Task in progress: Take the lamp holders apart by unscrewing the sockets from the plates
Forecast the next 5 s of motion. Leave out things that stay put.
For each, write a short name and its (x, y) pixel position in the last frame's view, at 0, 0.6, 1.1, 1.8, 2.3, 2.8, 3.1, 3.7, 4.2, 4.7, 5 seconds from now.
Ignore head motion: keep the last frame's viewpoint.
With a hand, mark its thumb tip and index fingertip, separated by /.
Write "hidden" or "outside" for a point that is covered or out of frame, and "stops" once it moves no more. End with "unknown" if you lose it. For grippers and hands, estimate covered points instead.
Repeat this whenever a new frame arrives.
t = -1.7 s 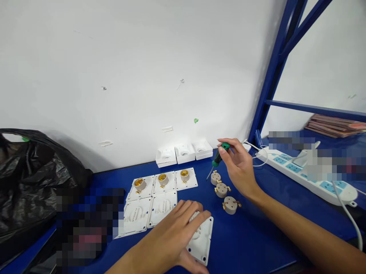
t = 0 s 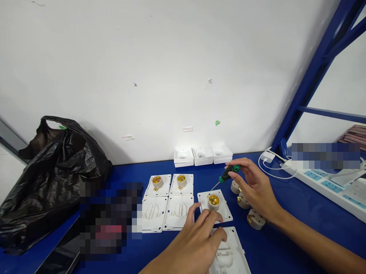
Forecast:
green and black screwdriver: (226, 176) (229, 177) (236, 175) (243, 175) (232, 196) (228, 196) (227, 191) (229, 191) (233, 190) (235, 189) (236, 191)
empty white square plate: (226, 254) (205, 172) (209, 186) stops
white plate with brass lamp socket: (214, 205) (221, 221) (221, 221) (222, 224) (220, 224) (219, 225) (219, 224) (215, 220) (222, 223) stops
left hand: (219, 263)/(224, 242) (210, 185)/(202, 168) (212, 198)/(209, 184) (223, 231)/(218, 208) (225, 242)/(223, 220) (223, 247)/(222, 214) (227, 249)/(220, 213) (218, 224)/(216, 211) (220, 242)/(222, 218) (223, 242)/(222, 220) (226, 241)/(222, 218)
right hand: (231, 172)/(229, 165) (232, 171)/(228, 165) (241, 165)/(236, 158) (248, 162)/(242, 155) (234, 195)/(226, 178) (227, 202)/(218, 181) (228, 199)/(222, 174) (231, 197)/(227, 177) (228, 196)/(226, 172) (227, 194)/(229, 174) (227, 195)/(229, 176)

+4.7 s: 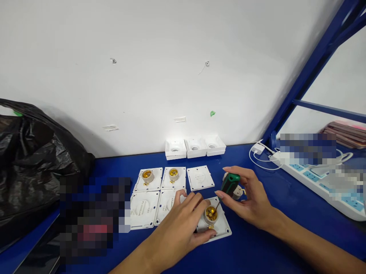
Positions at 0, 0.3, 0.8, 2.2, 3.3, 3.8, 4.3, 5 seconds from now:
green and black screwdriver: (229, 186) (229, 188) (228, 191) (221, 195) (223, 196) (220, 194) (227, 195) (223, 199)
right hand: (220, 191)/(224, 172) (220, 191)/(224, 174) (218, 189)/(221, 174) (227, 198)/(218, 181) (225, 201)/(220, 184) (225, 198)/(217, 182) (225, 201)/(225, 176) (223, 207)/(218, 187)

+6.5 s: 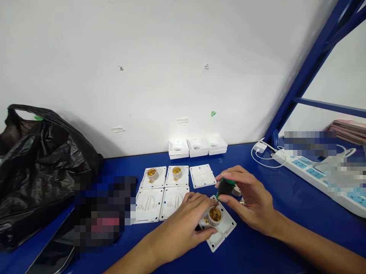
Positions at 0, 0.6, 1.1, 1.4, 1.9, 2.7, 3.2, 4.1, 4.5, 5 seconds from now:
green and black screwdriver: (225, 189) (223, 188) (220, 192) (219, 189) (221, 192) (222, 191) (220, 191) (219, 191) (219, 194) (222, 197)
left hand: (214, 234)/(221, 211) (215, 232)/(219, 216) (215, 231)/(218, 219) (214, 231)/(219, 216) (215, 231)/(220, 214) (215, 231)/(222, 213) (215, 231)/(220, 215) (215, 225)/(215, 205) (221, 231)/(217, 198) (217, 235)/(215, 209)
right hand: (220, 197)/(222, 177) (225, 196)/(220, 175) (223, 199)/(216, 180) (222, 192)/(214, 179) (227, 197)/(216, 187) (232, 200)/(223, 193) (230, 196)/(220, 184) (226, 191)/(215, 181) (227, 201)/(216, 191) (228, 201)/(216, 193)

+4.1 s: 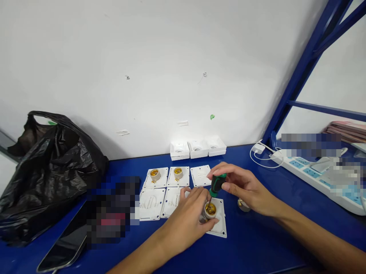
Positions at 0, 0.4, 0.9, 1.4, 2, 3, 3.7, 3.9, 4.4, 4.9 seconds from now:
green and black screwdriver: (216, 186) (215, 189) (218, 191) (216, 183) (217, 182) (215, 182) (218, 182) (219, 183) (217, 186) (208, 181)
left hand: (215, 221)/(214, 203) (220, 227)/(216, 196) (216, 231)/(214, 206) (213, 229)/(210, 206) (211, 226)/(208, 209) (213, 223)/(208, 211) stops
right hand: (222, 187)/(212, 177) (223, 195)/(213, 185) (224, 194)/(213, 187) (221, 184)/(212, 172) (221, 184)/(212, 170) (221, 185)/(213, 170) (223, 183)/(214, 168) (223, 185)/(214, 169) (221, 189)/(212, 174) (207, 181)/(204, 174)

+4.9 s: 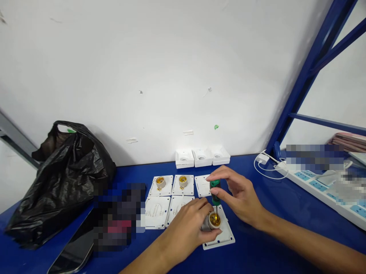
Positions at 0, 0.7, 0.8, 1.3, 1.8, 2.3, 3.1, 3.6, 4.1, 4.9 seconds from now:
green and black screwdriver: (215, 191) (222, 197) (222, 195) (222, 190) (226, 191) (225, 193) (229, 194) (226, 196) (226, 194) (225, 191)
left hand: (218, 235)/(214, 221) (214, 232)/(213, 221) (213, 231)/(214, 220) (215, 232)/(219, 213) (215, 232)/(217, 216) (219, 233)/(218, 216) (219, 234)/(219, 215) (219, 233)/(217, 216) (220, 234)/(217, 217) (219, 234)/(216, 220)
right hand: (213, 191)/(210, 184) (217, 204)/(221, 185) (216, 202)/(220, 183) (214, 196)/(220, 177) (219, 194)/(224, 179) (221, 200)/(224, 181) (223, 201)/(227, 183) (221, 203)/(223, 184) (218, 200)/(223, 182) (218, 195)/(223, 178)

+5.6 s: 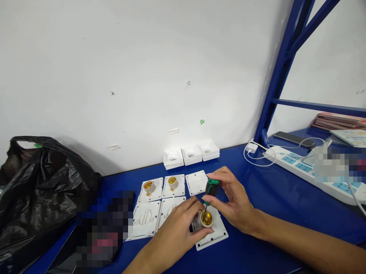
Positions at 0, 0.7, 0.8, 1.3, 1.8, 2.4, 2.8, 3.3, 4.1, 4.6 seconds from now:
green and black screwdriver: (211, 190) (205, 192) (204, 192) (211, 185) (210, 191) (204, 197) (209, 194) (210, 188) (205, 192) (205, 194)
left hand: (211, 231)/(211, 211) (210, 231)/(211, 209) (211, 232)/(212, 210) (212, 233)/(207, 218) (212, 232)/(211, 211) (212, 231)/(211, 211) (213, 231)/(210, 216) (212, 230)/(207, 219) (211, 231)/(211, 213) (212, 231)/(210, 212)
right hand: (204, 197)/(206, 178) (204, 201)/(196, 181) (204, 201)/(195, 181) (207, 194)/(201, 175) (205, 198)/(198, 181) (205, 205)/(191, 186) (206, 205)/(198, 184) (209, 193)/(201, 176) (206, 198)/(197, 182) (206, 199)/(195, 184)

